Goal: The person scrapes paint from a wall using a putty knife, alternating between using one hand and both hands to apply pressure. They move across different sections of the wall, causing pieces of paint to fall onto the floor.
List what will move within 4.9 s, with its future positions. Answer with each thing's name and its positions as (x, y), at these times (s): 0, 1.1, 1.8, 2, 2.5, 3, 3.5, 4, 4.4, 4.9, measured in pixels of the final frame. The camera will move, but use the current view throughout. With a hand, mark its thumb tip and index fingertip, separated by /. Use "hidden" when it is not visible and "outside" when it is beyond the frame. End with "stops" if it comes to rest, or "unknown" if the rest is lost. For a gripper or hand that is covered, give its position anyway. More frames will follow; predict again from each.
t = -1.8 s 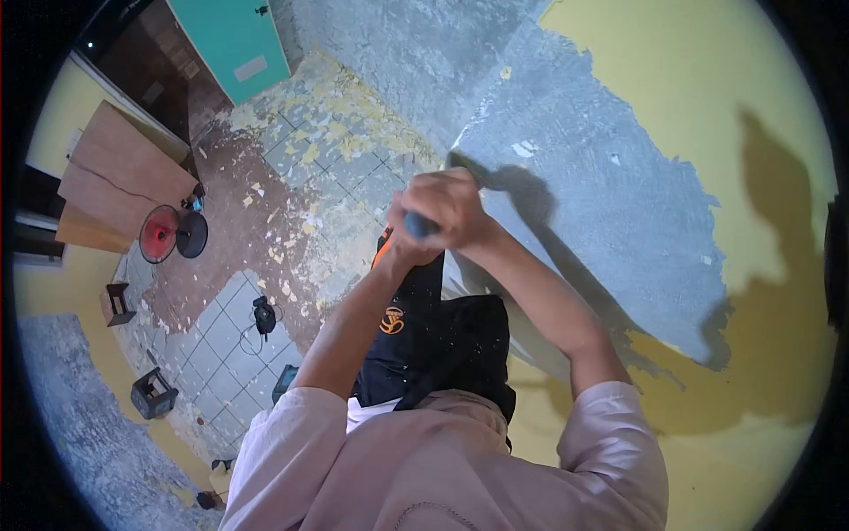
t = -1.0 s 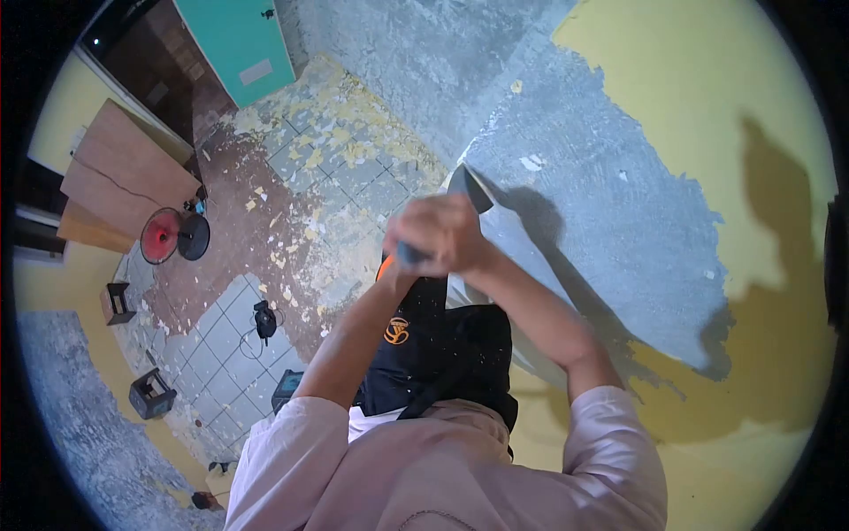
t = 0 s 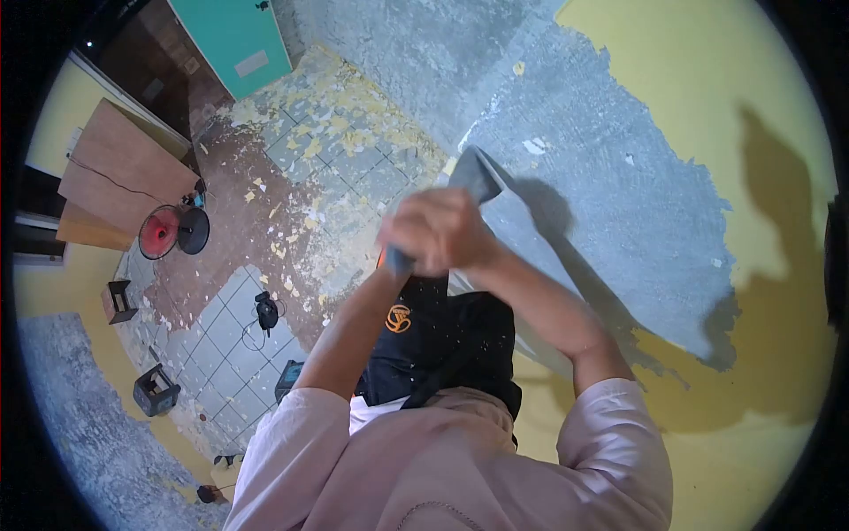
putty knife with gray and yellow handle: (451, 203) (484, 237) (460, 212) (455, 208) (440, 188) (494, 223) (563, 343) (565, 377) (548, 368) (519, 336)
left hand: (458, 209)/(465, 184) (456, 231)/(463, 188) (454, 231)/(461, 191) (449, 228)/(456, 188) (452, 214)/(460, 175) (457, 233)/(465, 191) (388, 252)/(380, 231) (380, 299)/(383, 273) (503, 309)/(508, 321) (513, 299)/(521, 314)
right hand: (390, 245)/(391, 233) (429, 278)/(439, 283) (406, 250)/(412, 236) (396, 242)/(401, 227) (373, 224)/(378, 206) (452, 255)/(458, 255) (549, 325)/(557, 343) (569, 356)/(567, 372) (560, 375)/(553, 371) (523, 380)/(528, 352)

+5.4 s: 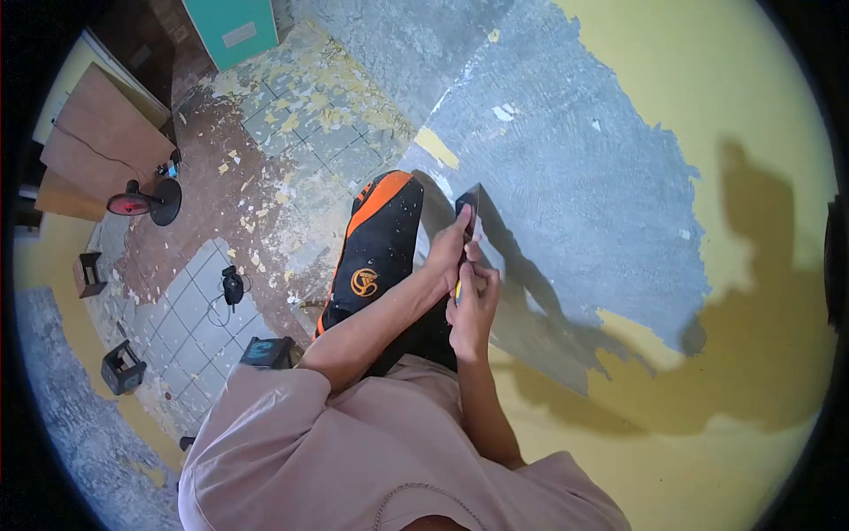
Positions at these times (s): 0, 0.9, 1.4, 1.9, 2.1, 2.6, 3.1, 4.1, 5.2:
putty knife with gray and yellow handle: (464, 254) (433, 205) (429, 197) (456, 227) (441, 213) (452, 214) (453, 214) (439, 203) (444, 216)
left hand: (462, 193)/(468, 221) (433, 164)/(443, 184) (424, 151)/(438, 172) (451, 184)/(460, 210) (439, 180)/(448, 200) (452, 179)/(459, 203) (447, 173)/(454, 198) (433, 156)/(442, 185) (445, 178)/(453, 204)
right hand: (465, 252)/(466, 258) (436, 221)/(439, 227) (426, 206)/(432, 212) (449, 245)/(452, 249) (447, 238)/(448, 245) (450, 241)/(453, 248) (445, 238)/(446, 245) (433, 218)/(436, 223) (444, 242)/(448, 247)

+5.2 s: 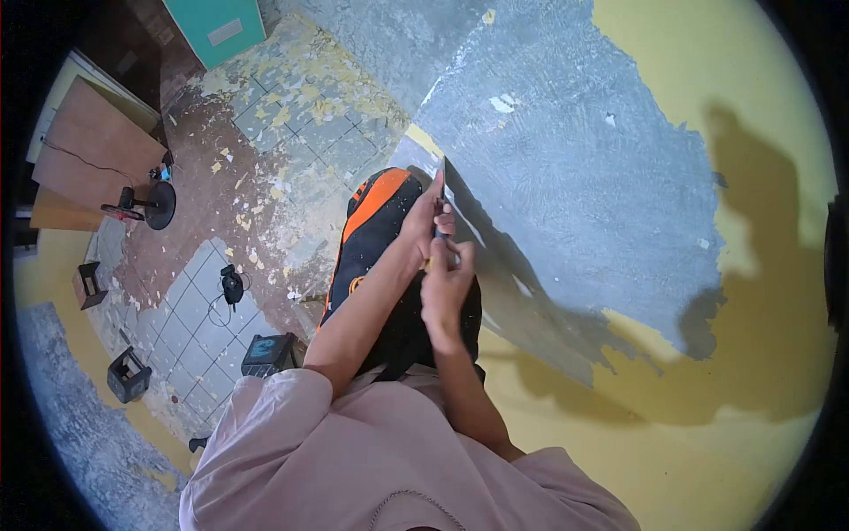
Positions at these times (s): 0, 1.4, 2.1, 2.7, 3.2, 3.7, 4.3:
putty knife with gray and yellow handle: (440, 216) (433, 216) (428, 206) (418, 194) (419, 192) (464, 261) (445, 224)
left hand: (440, 175)/(450, 202) (435, 171)/(438, 205) (426, 155)/(437, 185) (418, 152)/(427, 177) (418, 152)/(431, 175) (461, 207)/(470, 224) (436, 174)/(443, 195)
right hand: (441, 245)/(446, 248) (436, 240)/(439, 248) (427, 227)/(431, 233) (416, 221)/(422, 225) (418, 219)/(429, 220) (462, 273)/(464, 265) (435, 234)/(439, 234)

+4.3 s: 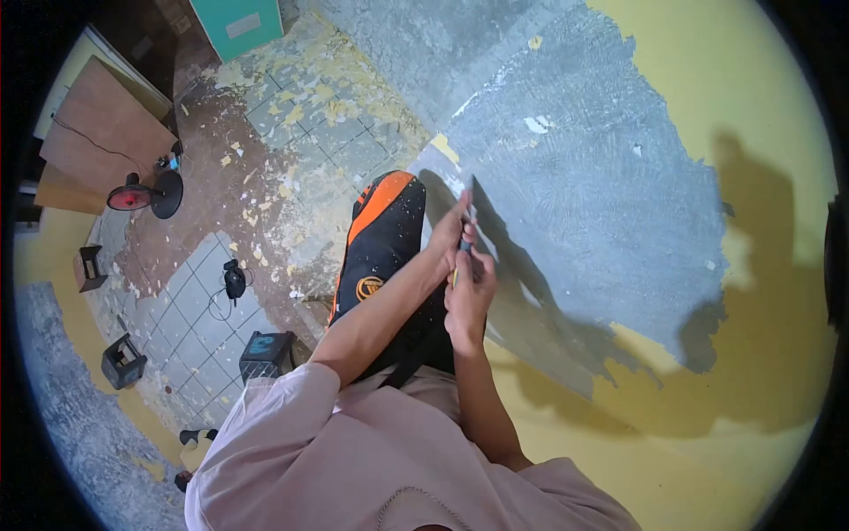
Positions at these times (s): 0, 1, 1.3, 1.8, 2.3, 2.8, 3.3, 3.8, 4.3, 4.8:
putty knife with gray and yellow handle: (466, 234) (457, 230) (462, 226) (448, 214) (439, 194) (521, 310) (524, 325) (618, 390) (606, 397) (585, 360)
left hand: (459, 185)/(464, 206) (457, 189)/(461, 214) (458, 179)/(464, 203) (450, 173)/(456, 197) (432, 155)/(444, 174) (517, 172)/(487, 130) (507, 263)/(501, 242) (469, 245)/(474, 246) (463, 243)/(467, 243) (463, 243)/(466, 244)
right hand: (457, 243)/(459, 243) (454, 249)/(457, 248) (452, 241)/(453, 239) (447, 237)/(446, 240) (440, 215)/(442, 215) (523, 335)/(522, 325) (521, 355)/(526, 339) (605, 415)/(620, 396) (568, 390)/(572, 389) (573, 336)/(568, 346)

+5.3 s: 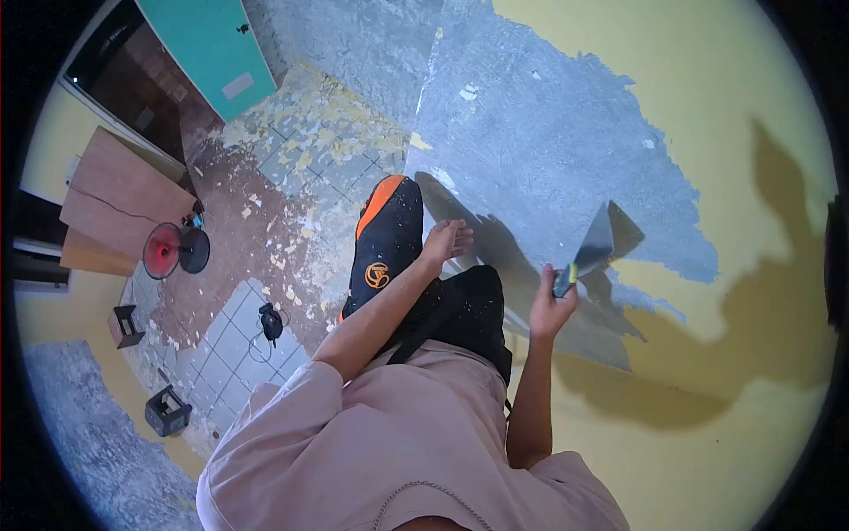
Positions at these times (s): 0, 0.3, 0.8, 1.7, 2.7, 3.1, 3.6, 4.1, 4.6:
putty knife with gray and yellow handle: (578, 264) (483, 239) (443, 205) (424, 186) (426, 191) (434, 190) (433, 193) (427, 190) (421, 184)
left hand: (460, 220)/(466, 223) (460, 193)/(486, 207) (434, 168)/(448, 184) (418, 156)/(435, 170) (423, 162)/(437, 177) (421, 156)/(437, 171) (419, 159)/(434, 172) (417, 160)/(438, 172) (417, 155)/(431, 168)
right hand: (546, 266)/(547, 275) (486, 257)/(493, 237) (431, 208)/(440, 186) (418, 199)/(427, 175) (422, 203)/(429, 177) (420, 198)/(427, 172) (421, 199)/(425, 178) (418, 197)/(423, 173) (414, 193)/(421, 166)

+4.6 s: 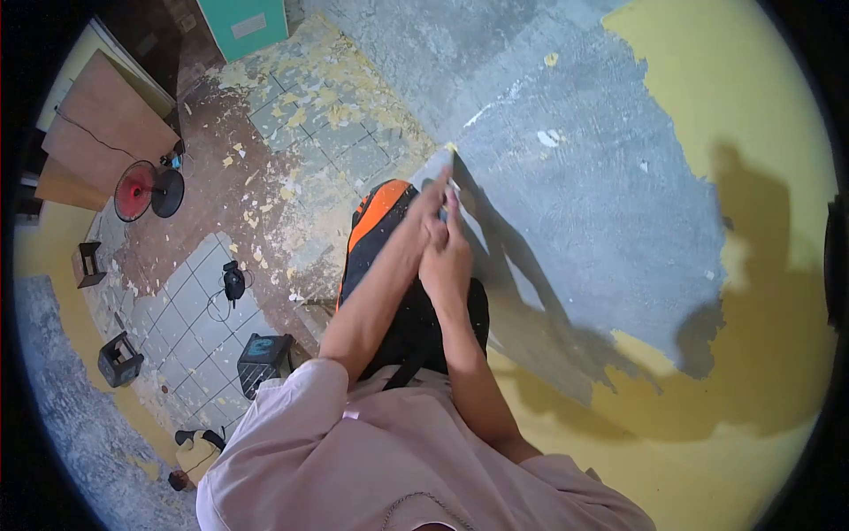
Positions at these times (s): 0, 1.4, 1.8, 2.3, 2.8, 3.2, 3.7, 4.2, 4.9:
putty knife with gray and yellow handle: (446, 206) (444, 199) (509, 298) (598, 380) (595, 392) (597, 389) (571, 411) (690, 505) (699, 462)
left hand: (443, 165)/(456, 184) (439, 156)/(458, 173) (482, 221)/(479, 233) (483, 241)/(485, 245) (512, 290)/(511, 295) (550, 357)/(562, 332) (553, 408)/(566, 401) (695, 395)/(703, 399) (700, 375)/(702, 378)
right hand: (443, 224)/(457, 192) (440, 217)/(456, 187) (500, 326)/(516, 304) (589, 402)/(603, 389) (590, 405)/(602, 393) (584, 406)/(598, 393) (580, 439)/(587, 424) outside/(684, 528) (692, 490)/(681, 492)

